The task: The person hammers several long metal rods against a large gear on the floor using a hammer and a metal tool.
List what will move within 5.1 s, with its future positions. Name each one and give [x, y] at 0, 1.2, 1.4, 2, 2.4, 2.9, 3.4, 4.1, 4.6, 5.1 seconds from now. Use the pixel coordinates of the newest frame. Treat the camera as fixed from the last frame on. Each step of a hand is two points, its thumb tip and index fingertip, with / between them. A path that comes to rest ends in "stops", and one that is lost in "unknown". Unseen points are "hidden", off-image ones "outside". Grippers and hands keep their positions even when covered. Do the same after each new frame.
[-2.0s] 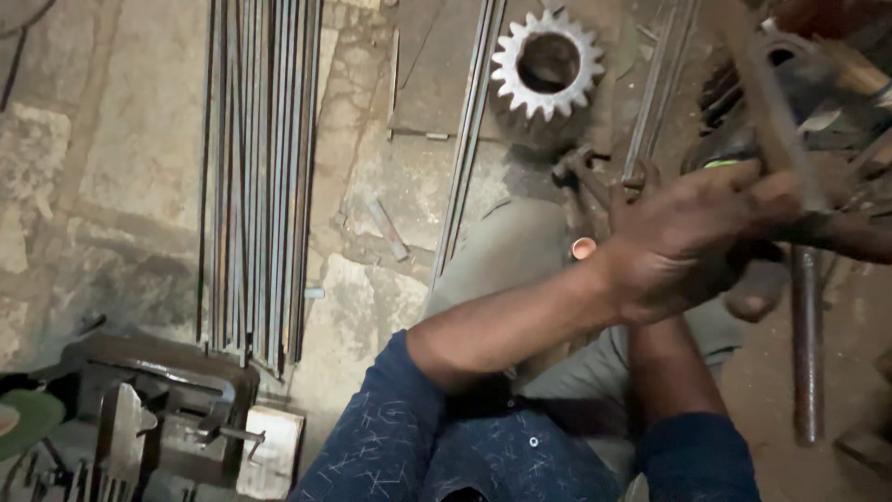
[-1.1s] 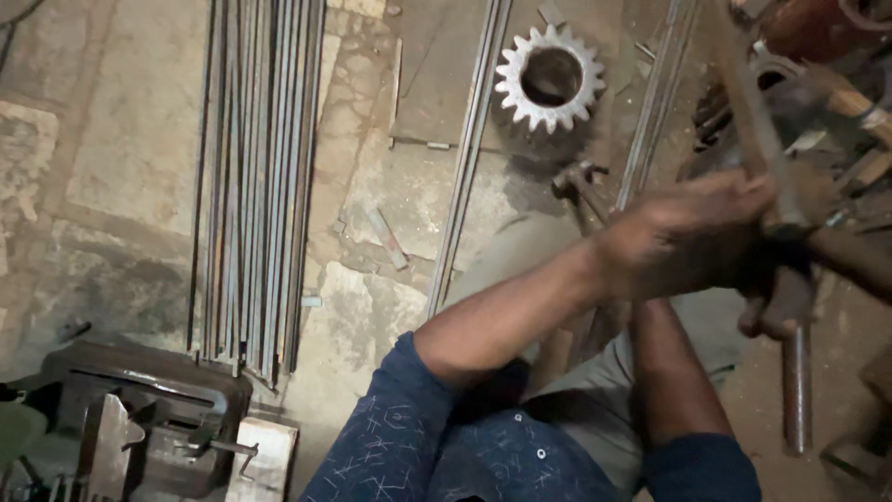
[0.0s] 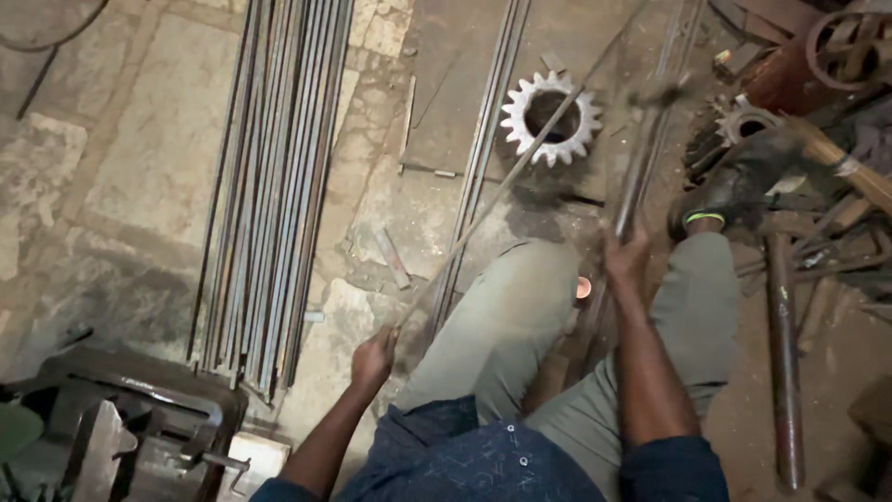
metal-handled hammer: [640, 160] [598, 180] [590, 174] [581, 177] [580, 180] [573, 162] [572, 188] [595, 192] [648, 112] [584, 163]
long thin metal rod: [519, 167] [526, 172] [540, 150] [546, 199] [622, 234] [686, 170] [741, 146] [554, 136] [552, 109] [532, 103]
left hand: [396, 334]/[393, 331] [436, 278]/[432, 275] [410, 286]/[408, 291] [447, 297]/[454, 299] [560, 390]/[586, 335] [655, 326]/[667, 297] [769, 303]/[786, 295] [475, 282]/[481, 295] [505, 209]/[500, 217] [502, 201]/[495, 212]
right hand: [604, 223]/[616, 218] [606, 214]/[602, 240] [600, 213]/[596, 237] [589, 214]/[580, 238] [584, 217]/[576, 238] [582, 224]/[574, 246] [581, 235]/[576, 256] [599, 239]/[591, 253] [626, 194]/[610, 199] [580, 217]/[586, 232]

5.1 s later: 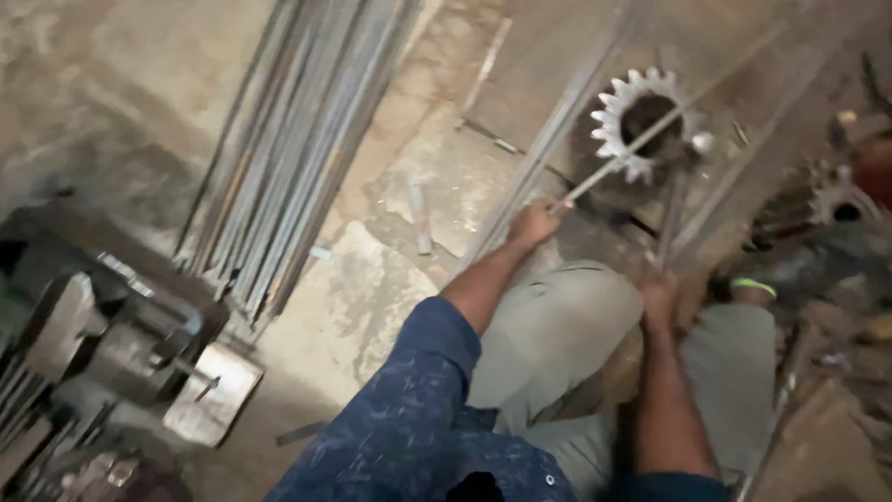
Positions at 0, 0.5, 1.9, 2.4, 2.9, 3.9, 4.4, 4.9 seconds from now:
metal-handled hammer: [677, 198] [665, 215] [606, 255] [614, 286] [627, 290] hidden hidden hidden
long thin metal rod: [669, 119] [516, 116] [394, 158] stops
long thin metal rod: hidden hidden [543, 142] [530, 161] [679, 163] [854, 221] [512, 227] [500, 226]
left hand: [568, 206]/[552, 212] [413, 261]/[407, 265] [468, 254]/[457, 249] [422, 259]/[413, 262] [602, 253]/[602, 232] [825, 305]/[845, 289] [439, 296]/[443, 300] [465, 268]/[466, 252]
right hand: [649, 255]/[645, 271] [640, 267]/[632, 274] [644, 290]/[652, 267] [639, 300]/[657, 287] [628, 301]/[655, 287] [767, 281]/[824, 273] [344, 289]/[345, 267] [385, 300]/[390, 292]

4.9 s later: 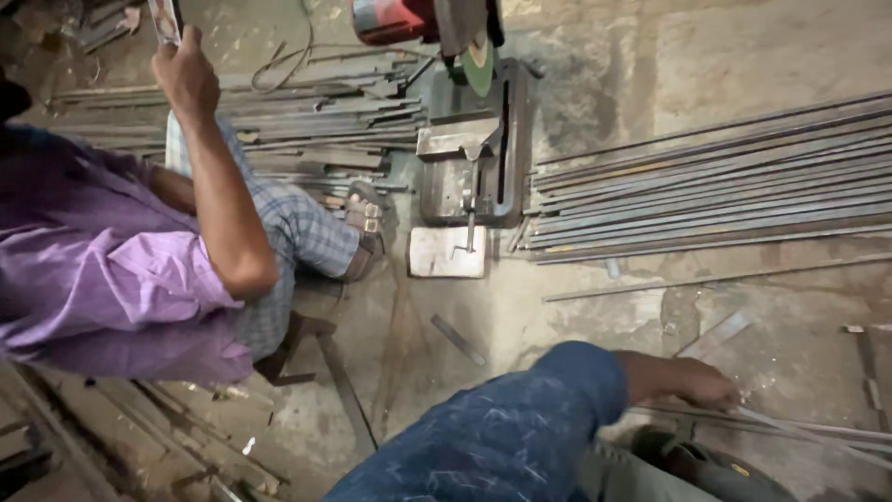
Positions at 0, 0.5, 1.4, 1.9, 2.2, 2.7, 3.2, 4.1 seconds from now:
long thin metal rod: [829, 442] outside outside outside outside outside outside outside
left hand: [741, 420]/[755, 413] [817, 496]/[809, 495] [763, 462]/[775, 463] [645, 421]/[664, 414] [653, 412]/[660, 405] outside outside [748, 457]/[721, 452]
right hand: [694, 358]/[694, 358] [799, 445]/[778, 450] outside outside outside outside outside outside

